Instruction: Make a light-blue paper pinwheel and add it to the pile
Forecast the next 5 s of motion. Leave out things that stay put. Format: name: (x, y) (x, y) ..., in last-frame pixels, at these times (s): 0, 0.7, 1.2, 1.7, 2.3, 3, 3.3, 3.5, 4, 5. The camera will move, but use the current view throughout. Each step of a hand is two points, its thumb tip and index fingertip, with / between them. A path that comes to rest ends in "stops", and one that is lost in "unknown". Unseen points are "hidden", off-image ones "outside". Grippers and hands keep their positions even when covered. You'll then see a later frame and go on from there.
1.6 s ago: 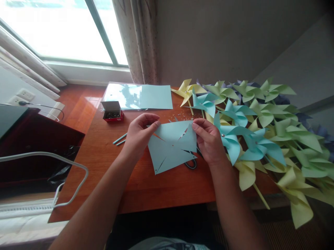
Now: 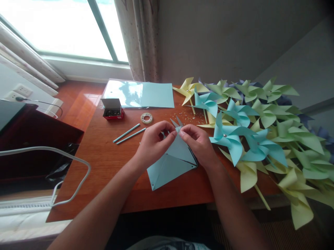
small metal pin: hidden hidden hidden hidden hidden hidden (147, 109) (172, 128) (176, 130) (169, 131)
left hand: (176, 133)/(175, 136) (113, 108)/(112, 105) (121, 116)/(119, 111) (128, 114)/(120, 114) (121, 112)/(113, 111) (114, 107)/(110, 108) (145, 112)/(144, 116) (171, 126)/(168, 130) (176, 131)/(176, 133) (168, 130)/(167, 133)

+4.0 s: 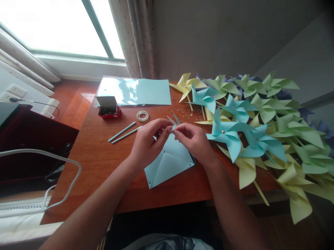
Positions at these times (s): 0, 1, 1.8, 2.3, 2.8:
small metal pin: (172, 128) (165, 128) stops
left hand: (171, 129)/(172, 130) (164, 128)/(164, 130) stops
right hand: (174, 133)/(174, 134) (180, 136)/(181, 139) (183, 132)/(183, 141) (184, 130)/(180, 128) (178, 132)/(179, 132)

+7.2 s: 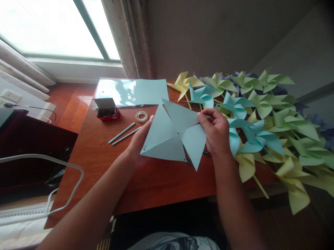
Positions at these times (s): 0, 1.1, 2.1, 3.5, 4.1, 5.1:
light-blue paper square with diagonal cuts: (177, 133) (167, 125) stops
small metal pin: (178, 133) (169, 124) (170, 123) (171, 126) stops
left hand: (155, 115)/(166, 123) (161, 124)/(159, 128) (163, 126)/(161, 130) (175, 133)/(171, 124) (173, 132)/(169, 127) (172, 132)/(169, 127)
right hand: (198, 113)/(200, 115) (158, 149)/(156, 144) (159, 146)/(154, 149) (175, 129)/(172, 129) (174, 129)/(173, 131) (174, 130)/(172, 132)

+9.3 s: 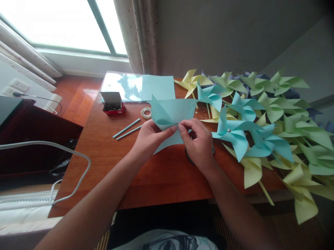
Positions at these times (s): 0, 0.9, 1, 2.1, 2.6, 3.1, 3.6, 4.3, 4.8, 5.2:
light-blue paper square with diagonal cuts: (175, 123) (170, 120) (165, 117) (165, 120) (170, 123) (174, 125) stops
small metal pin: (178, 124) (170, 122) (165, 118) (166, 119) (171, 124) (174, 128) (176, 128) (174, 126) stops
left hand: (180, 131)/(177, 124) (172, 124)/(166, 117) (169, 120)/(163, 114) (166, 121)/(163, 116) (172, 127)/(167, 122) (177, 131)/(171, 125) (179, 131)/(172, 125) (177, 128)/(171, 124) stops
right hand: (181, 126)/(178, 128) (193, 121)/(190, 119) (194, 120)/(192, 118) (184, 134)/(173, 136) (175, 136)/(175, 139) (178, 130)/(178, 132) (181, 128)/(180, 132) (192, 121)/(191, 122) (202, 117)/(207, 114) (182, 132)/(176, 131)

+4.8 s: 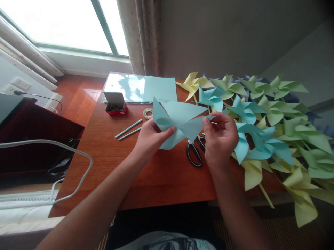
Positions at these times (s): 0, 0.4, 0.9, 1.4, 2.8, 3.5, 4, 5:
light-blue paper square with diagonal cuts: (177, 126) (175, 126) (174, 127) (174, 127) (175, 127) (184, 141) (177, 136) (178, 132)
small metal pin: (177, 128) (176, 127) (175, 128) (174, 128) (175, 128) (176, 133) (176, 137) (177, 132)
left hand: (179, 129)/(173, 126) (178, 130)/(174, 125) (178, 129)/(173, 124) (178, 131)/(174, 124) (178, 129)/(172, 125) (181, 146)/(179, 146) (177, 140)/(177, 135) (180, 136)/(176, 128)
right hand: (205, 119)/(210, 116) (185, 134)/(179, 133) (185, 131)/(179, 129) (184, 131)/(176, 130) (185, 132)/(177, 130) (191, 125)/(190, 114) (190, 130)/(182, 132) (184, 130)/(182, 131)

